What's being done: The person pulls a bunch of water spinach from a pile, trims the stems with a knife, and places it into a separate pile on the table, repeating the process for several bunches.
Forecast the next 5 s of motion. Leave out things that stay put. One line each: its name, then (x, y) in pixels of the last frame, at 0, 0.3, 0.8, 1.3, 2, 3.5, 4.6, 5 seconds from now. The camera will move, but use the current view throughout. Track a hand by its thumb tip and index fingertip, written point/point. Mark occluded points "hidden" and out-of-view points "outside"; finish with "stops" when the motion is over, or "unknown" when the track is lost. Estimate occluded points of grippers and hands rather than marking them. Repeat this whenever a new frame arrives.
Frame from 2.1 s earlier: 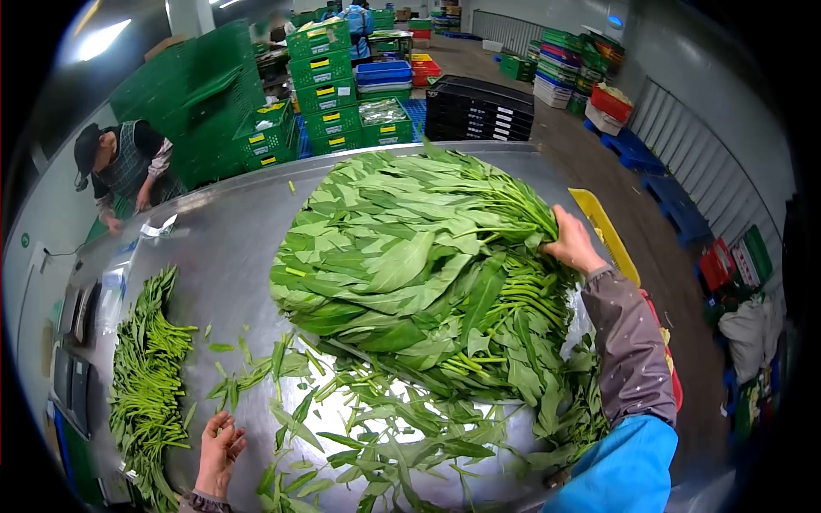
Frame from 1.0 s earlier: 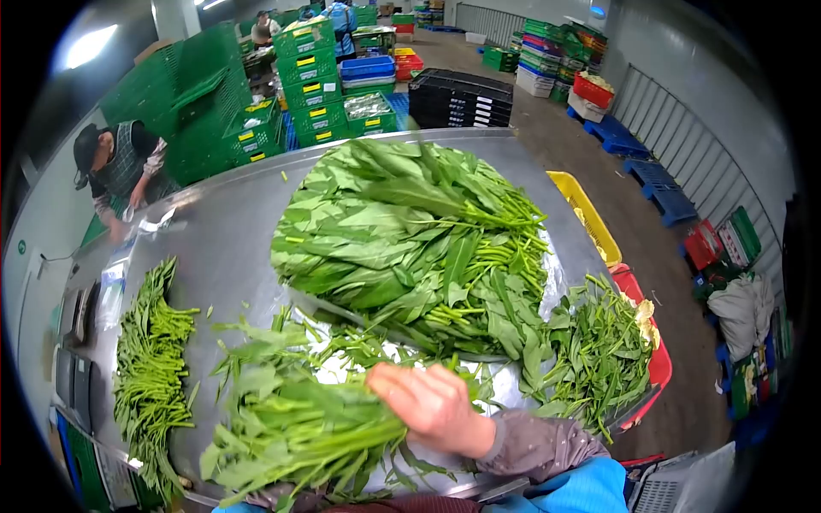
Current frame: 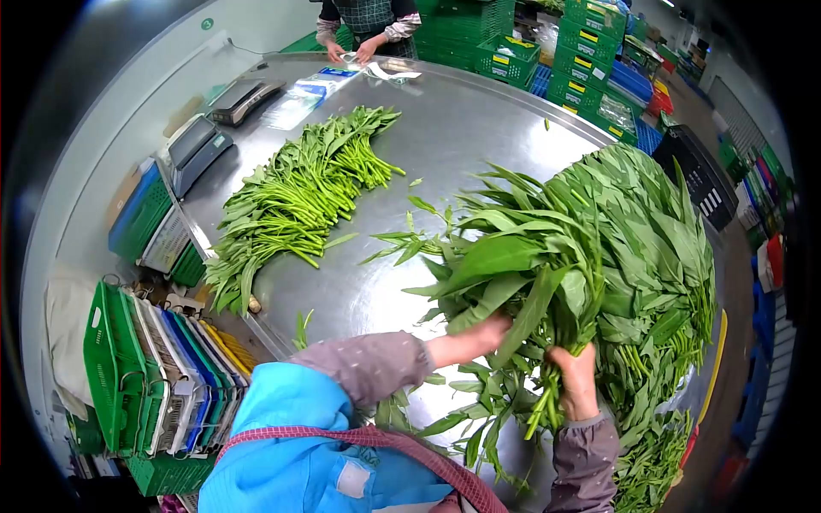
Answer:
bunch of water spinach: (539, 276) (504, 326) (514, 347) (519, 361) (476, 411) (457, 407) (503, 392) (509, 397)
knife with wooden handle: hidden hidden hidden hidden outside (479, 415) (575, 474) (575, 474)
left hand: (500, 345)/(509, 336) (479, 389)/(501, 378) (533, 389)/(570, 376) (533, 402)/(543, 392) (480, 429)/(510, 401) (512, 410)/(525, 389) (581, 355)/(572, 319) (494, 431)/(491, 403)
right hand: (550, 349)/(553, 339) (508, 387)/(484, 389) (618, 391)/(606, 380) (702, 336)/(708, 338) (579, 503)/(588, 499) (463, 427)/(466, 412) (500, 407)/(512, 377) (516, 402)/(516, 383)

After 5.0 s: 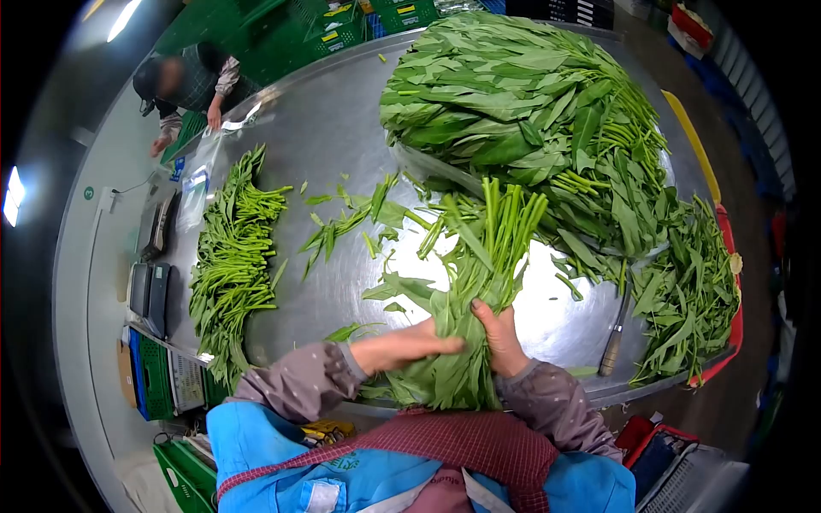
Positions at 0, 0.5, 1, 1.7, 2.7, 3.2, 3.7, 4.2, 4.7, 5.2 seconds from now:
bunch of water spinach: (470, 301) (454, 290) (394, 293) (389, 303) (409, 312) (406, 304) (420, 320) (434, 339) (425, 328) (412, 319)
left hand: (464, 342)/(464, 318) (450, 341)/(448, 300) (343, 320)/(370, 276) (345, 328)/(376, 291) (370, 332)/(411, 299) (359, 328)/(383, 283) (372, 341)/(392, 293) (376, 340)/(420, 316) (368, 341)/(394, 306) (359, 334)/(380, 294)
right hand: (475, 302)/(475, 284) (521, 299)/(511, 297) (537, 306)/(531, 300) (502, 318)/(500, 307) (460, 302)/(456, 304) (534, 291)/(522, 291) (487, 330)/(480, 300) (506, 281)/(494, 268) (504, 299)/(495, 285) (553, 274)/(540, 261)

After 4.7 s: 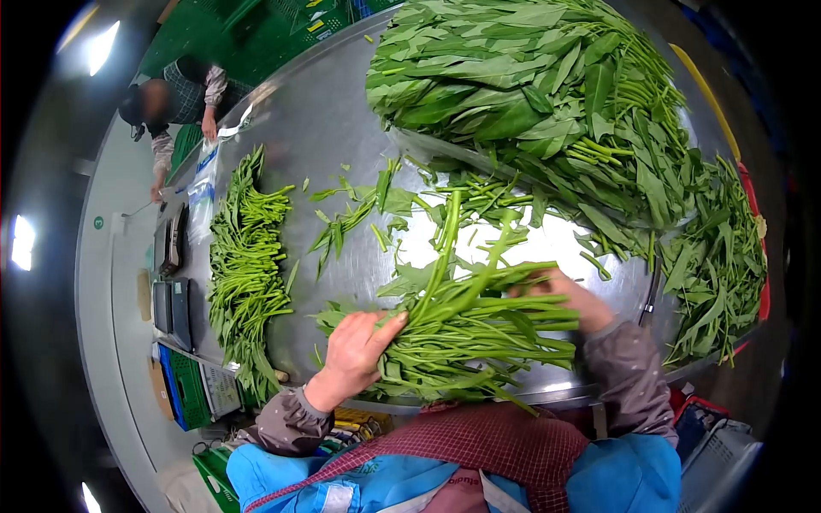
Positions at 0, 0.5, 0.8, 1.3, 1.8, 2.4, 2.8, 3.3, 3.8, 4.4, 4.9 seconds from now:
bunch of water spinach: (439, 331) (425, 322) (419, 319) (408, 302) (409, 300) (411, 310) (406, 304) (416, 304) (384, 307) (397, 326) (390, 328)
left hand: (381, 348)/(402, 313) (371, 341)/(386, 300) (369, 342)/(385, 294) (384, 338)/(361, 277) (383, 337)/(373, 278) (404, 360)/(395, 296) (398, 351)/(395, 299) (408, 348)/(407, 293) (377, 345)/(379, 308) (377, 371)/(402, 351) (366, 378)/(394, 359)
right hand: (523, 292)/(513, 275) (576, 264)/(561, 250) (525, 319)/(511, 308) (546, 320)/(532, 309) (496, 330)/(489, 347) (487, 299)/(480, 308) (527, 318)/(510, 300) (556, 271)/(550, 285) (514, 334)/(518, 274) (603, 189)/(599, 205) (539, 254)/(536, 265)

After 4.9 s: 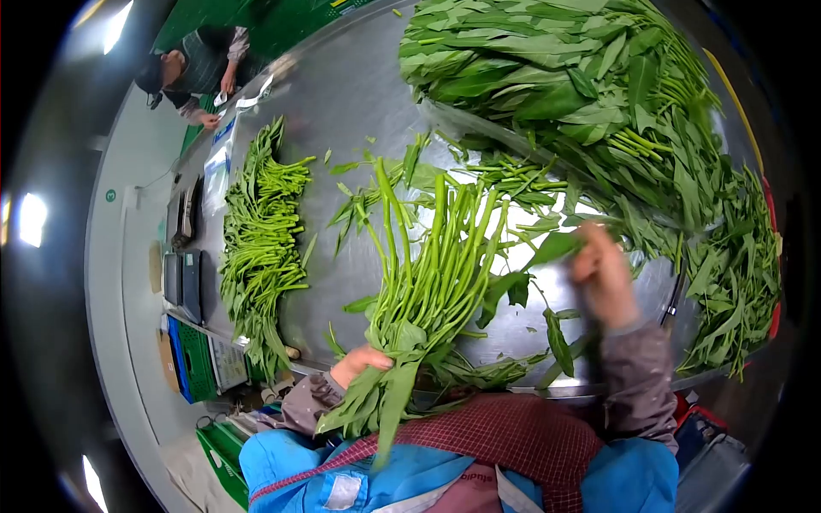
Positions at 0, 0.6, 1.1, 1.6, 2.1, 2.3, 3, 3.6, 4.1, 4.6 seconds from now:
bunch of water spinach: (413, 310) (430, 332) (447, 356) (452, 366) (441, 393) (422, 387) (464, 298) (432, 275) (475, 278) (465, 291)
left hand: (386, 362)/(415, 343) (427, 373)/(447, 326) (430, 402)/(462, 352) (430, 412)/(463, 368) (408, 414)/(453, 384) (399, 389)/(439, 369) (480, 358)/(509, 349) (485, 356)/(497, 343) (483, 337)/(507, 329) (480, 380)/(481, 341)
right hand: (576, 243)/(572, 255) (497, 304)/(497, 294) (584, 271)/(588, 266) (608, 269)/(603, 261) (486, 368)/(462, 344) (511, 429)/(481, 368) (500, 360)/(492, 350) (570, 322)/(576, 313) (517, 338)/(522, 314) (507, 365)/(512, 332)

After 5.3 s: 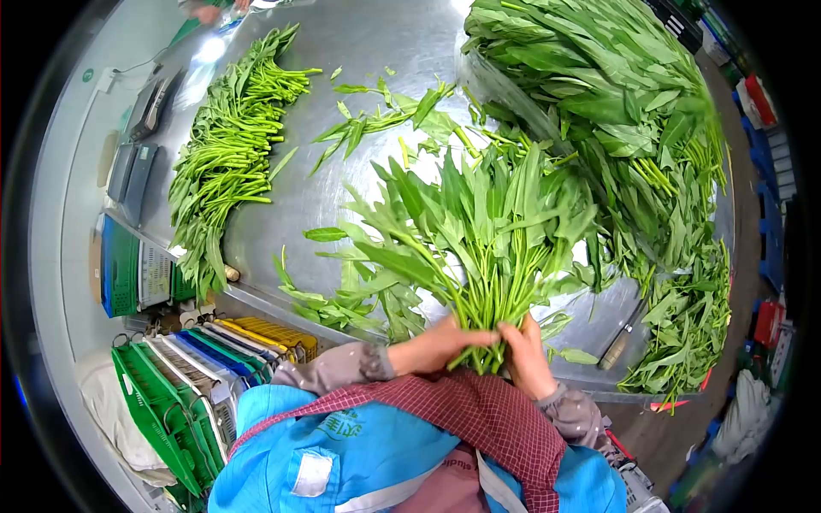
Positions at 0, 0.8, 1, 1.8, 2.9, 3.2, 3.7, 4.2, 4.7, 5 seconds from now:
bunch of water spinach: (481, 250) (473, 248) (469, 249) (470, 251) (464, 252) (466, 244) (478, 249) (472, 247) (458, 239) (459, 240)
left hand: (487, 352)/(499, 316) (491, 335)/(497, 311) (493, 337)/(498, 315) (494, 344)/(494, 315) (493, 345)/(490, 314) (490, 342)/(492, 317) (494, 344)/(493, 314) (493, 339)/(494, 313) (490, 344)/(484, 314) (486, 346)/(482, 320)
right hand: (505, 324)/(498, 312) (513, 318)/(511, 328) (580, 350)/(581, 327) (511, 297)/(516, 295) (495, 293)/(504, 292) (494, 310)/(502, 310) (526, 308)/(537, 265) (507, 369)/(509, 368) (482, 285)/(488, 272) (487, 281)/(490, 276)

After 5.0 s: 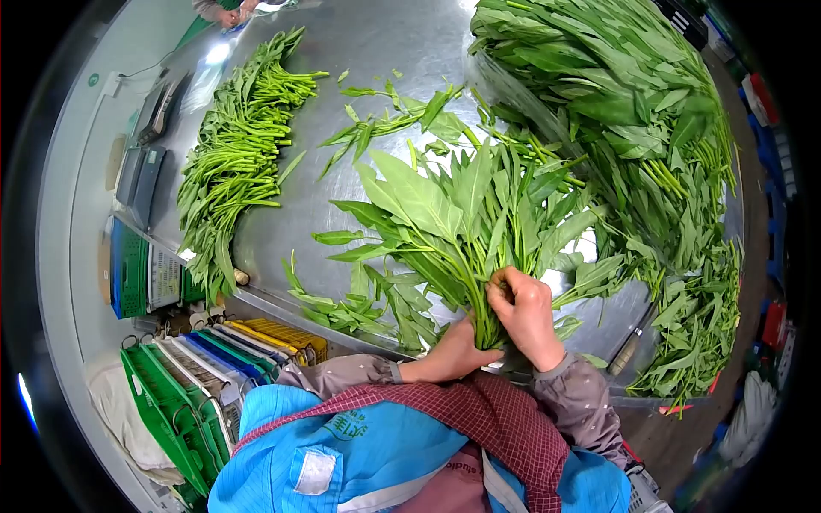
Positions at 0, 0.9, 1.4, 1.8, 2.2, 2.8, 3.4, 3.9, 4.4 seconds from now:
bunch of water spinach: (468, 246) (515, 241) (518, 251) (502, 249) (473, 242) outside (303, 38) (311, 7) (311, 7)
left hand: (496, 351)/(492, 325) (493, 333)/(501, 309) (506, 339)/(509, 320) (497, 353)/(511, 333) (507, 360)/(526, 325) (341, 25)/(343, 20) (322, 53)/(323, 55) (370, 95)/(377, 94) (427, 177)/(432, 170)
right hand: (496, 286)/(500, 281) (547, 301)/(525, 293) (512, 319)/(507, 306) (520, 308)/(503, 307) (512, 324)/(509, 307) (505, 296)/(499, 293) (565, 236)/(562, 233) (716, 140)/(734, 120) (705, 135)/(714, 110)

